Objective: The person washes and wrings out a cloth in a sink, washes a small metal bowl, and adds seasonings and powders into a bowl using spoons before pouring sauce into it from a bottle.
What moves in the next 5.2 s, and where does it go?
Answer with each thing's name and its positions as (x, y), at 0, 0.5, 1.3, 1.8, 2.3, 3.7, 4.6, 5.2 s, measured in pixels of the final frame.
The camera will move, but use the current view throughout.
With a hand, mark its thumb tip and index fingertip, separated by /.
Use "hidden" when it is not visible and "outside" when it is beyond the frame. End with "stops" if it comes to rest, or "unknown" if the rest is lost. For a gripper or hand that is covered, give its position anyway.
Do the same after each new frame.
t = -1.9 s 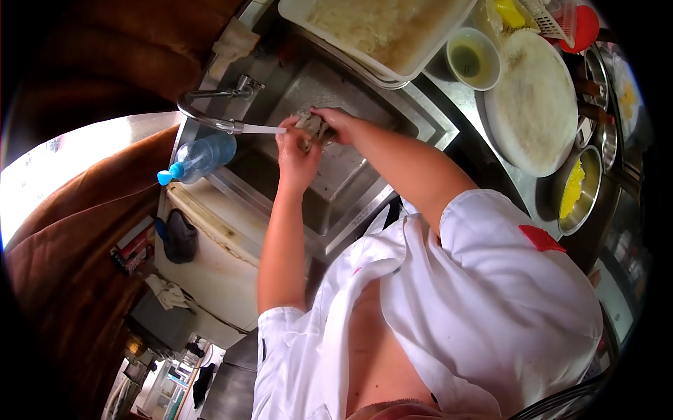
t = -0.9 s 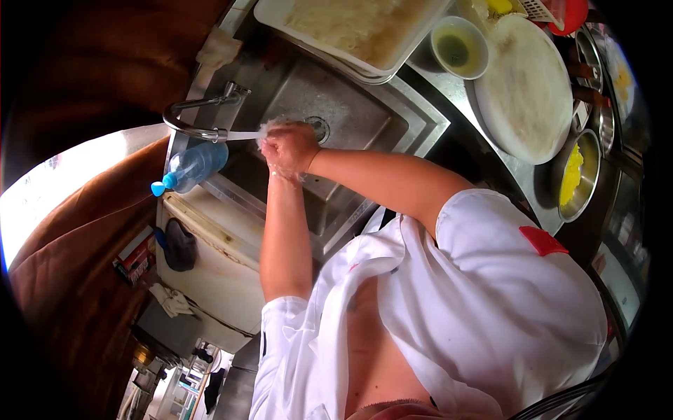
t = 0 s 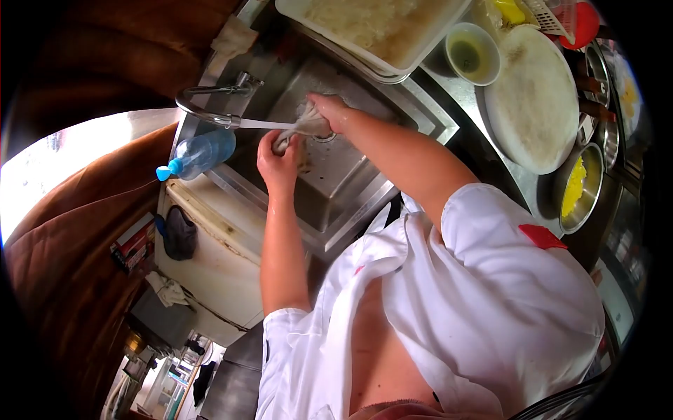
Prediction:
beige dish cloth: (305, 126) (304, 106) (314, 119) (314, 103) (307, 137) (293, 155) (291, 157) (290, 144)
chrome faucet lever: (246, 79) (246, 79) (246, 79) (246, 79) (246, 79) (232, 80) (240, 80) (240, 80)
left hand: (295, 137)/(281, 131) (274, 119)/(294, 108) (317, 126)/(297, 109) (272, 141)/(289, 126) (272, 136)/(291, 117) (274, 148)/(279, 151) (276, 175)/(262, 141) (290, 155)/(271, 135)
right hand: (308, 91)/(306, 105) (270, 159)/(279, 157) (323, 87)/(307, 109) (266, 124)/(281, 137) (270, 150)/(278, 148) (215, 63)/(216, 77) (319, 161)/(307, 147) (319, 140)/(309, 132)

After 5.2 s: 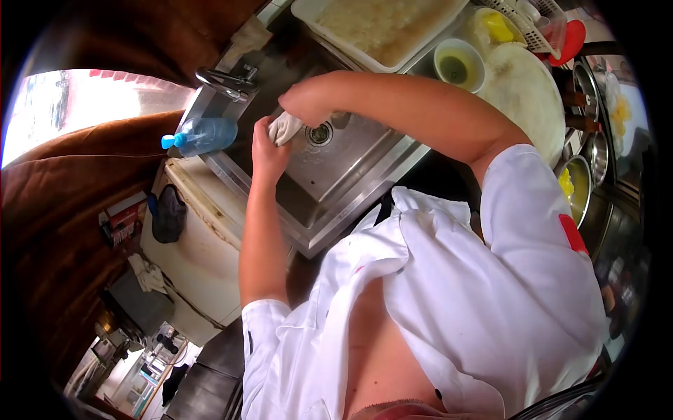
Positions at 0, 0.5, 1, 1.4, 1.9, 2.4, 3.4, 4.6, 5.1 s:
beige dish cloth: (288, 126) (279, 155) (270, 154) (263, 137) (281, 133) (294, 161) hidden hidden hidden
left hand: (286, 138)/(272, 117) (275, 163)/(266, 125) (275, 178)/(252, 149) (306, 147)/(293, 127) (276, 135)/(284, 121) (298, 160)/(304, 158) (322, 158)/(315, 150) (337, 161)/(332, 162) (330, 158)/(323, 155)
right hand: (314, 123)/(306, 117) (293, 166)/(267, 129) (289, 146)/(282, 132) (252, 135)/(236, 122) (290, 145)/(298, 136) (328, 175)/(310, 174) (318, 155)/(315, 152) (329, 148)/(327, 146) (330, 152)/(328, 151)

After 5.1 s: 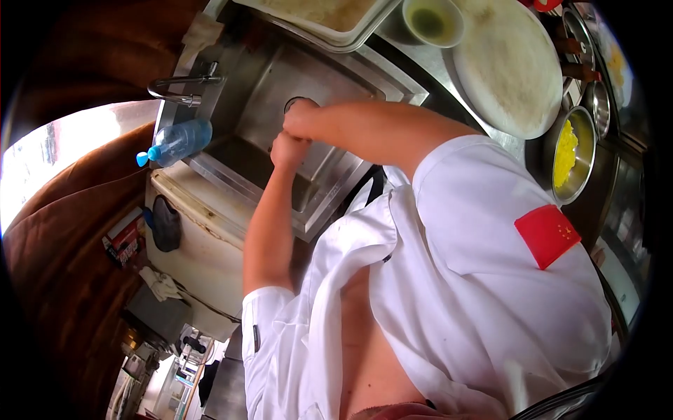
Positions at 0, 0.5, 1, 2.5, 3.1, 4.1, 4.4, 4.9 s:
beige dish cloth: hidden (282, 149) hidden (270, 171) (549, 153) (600, 204) (585, 184) (548, 199)
left hand: (308, 139)/(300, 136) (302, 153)/(300, 158) (305, 172)/(300, 174) (279, 180)/(276, 186) (549, 170)/(551, 146) (622, 200)/(619, 191) (623, 199)/(619, 189) (548, 149)/(544, 140)
right hand: (305, 133)/(303, 132) (290, 146)/(270, 145) (294, 161)/(293, 157) (317, 148)/(301, 140) (562, 161)/(546, 146) (579, 201)/(579, 190) (574, 192)/(576, 182) (560, 222)/(566, 211)

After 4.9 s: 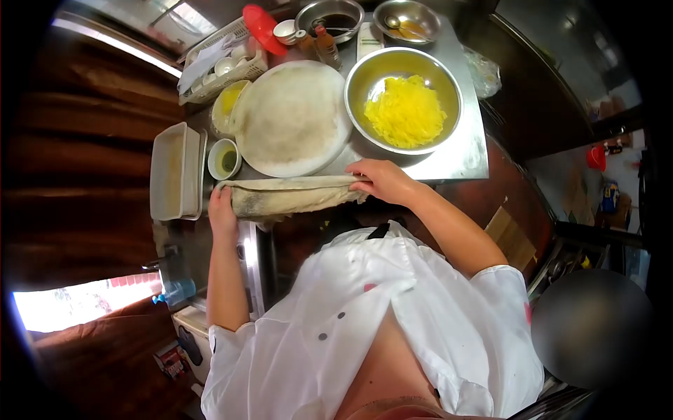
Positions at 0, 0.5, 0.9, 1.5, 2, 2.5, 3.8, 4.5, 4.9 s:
beige dish cloth: (292, 196) (291, 127) stops
large steel bowl of yellow shreds: (403, 101) (403, 101) (403, 101) (378, 112) (288, 110) stops
small steel bowl: (406, 23) (406, 23) (406, 23) (406, 23) (406, 23) (406, 23) (219, 217) (222, 258) (222, 253)
metal ladle: (404, 27) (404, 27) (404, 27) (404, 27) (404, 27) (404, 27) (242, 211) (245, 236) (253, 222)
left hand: (226, 187)/(232, 182) (225, 96)/(225, 99) (326, 131)/(330, 133) (339, 144)/(343, 136) (308, 149)/(312, 140) (405, 68)/(406, 73) (226, 258)/(228, 250) (224, 271)/(230, 271) (191, 254)/(182, 257)
right hand: (356, 187)/(352, 171) (322, 60)/(331, 51) (407, 143)/(406, 147) (455, 208)/(451, 208) (466, 140)/(464, 141) (455, 153)/(461, 126) (243, 226)/(254, 211) (208, 256)/(218, 250) (215, 244)/(223, 241)

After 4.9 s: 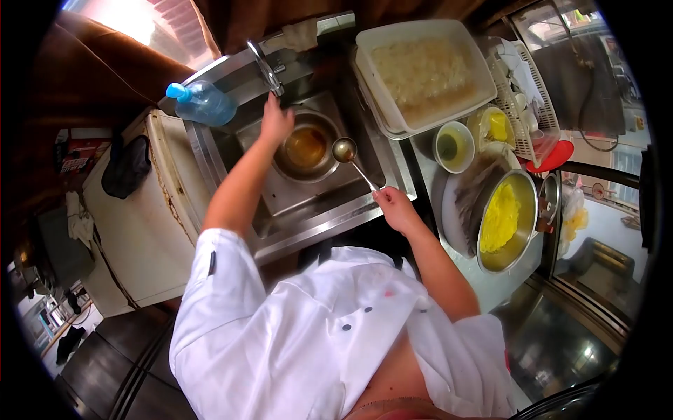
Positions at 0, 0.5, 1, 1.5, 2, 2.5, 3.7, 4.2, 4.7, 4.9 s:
metal ladle: (356, 166) (360, 166) (339, 149) (317, 144) (324, 143) (319, 152) (318, 150) (333, 156) (371, 172) (381, 175)
left hand: (292, 110)/(274, 91) (310, 131)/(312, 127) (319, 133)/(318, 137) (314, 134)/(316, 140) (312, 122)/(317, 128) (312, 131)/(309, 125) (304, 120)/(312, 133) (318, 125)/(321, 129) (297, 149)/(288, 135) (287, 174)/(289, 178)
right hand: (374, 194)/(378, 199) (371, 194)/(371, 202) (340, 165)/(336, 171) (307, 144)/(302, 148) (312, 153)/(311, 157) (323, 166)/(327, 174) (313, 157)/(308, 173) (337, 176)/(335, 192) (372, 196)/(365, 209) (381, 202)/(372, 213)

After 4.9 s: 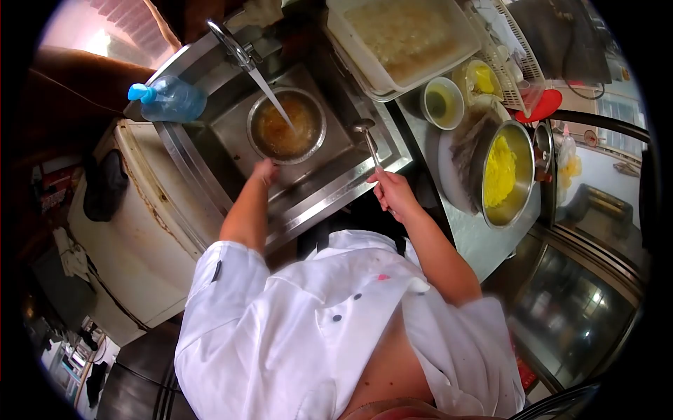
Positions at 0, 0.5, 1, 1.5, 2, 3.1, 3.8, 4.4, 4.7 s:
small steel bowl: (286, 126) (284, 126) (286, 129) (296, 113) (302, 129) (286, 120) (278, 152) stops
metal ladle: (370, 143) (368, 138) (369, 139) (374, 142) (386, 147) (358, 139) (334, 146) (308, 168) (312, 166)
left hand: (272, 158)/(274, 162) (269, 157)/(274, 159) (266, 151)/(270, 153) (304, 125)/(304, 114) (281, 129)/(281, 123) (266, 151)/(265, 150) (263, 183)/(262, 182) stops
right hand: (379, 169)/(370, 183) (378, 167)/(368, 181) (379, 170)/(369, 185) (382, 173)/(368, 188) (389, 175)/(377, 189) (367, 166)/(357, 186) (353, 169)/(353, 188) (318, 154)/(328, 173) (322, 164)/(323, 180)

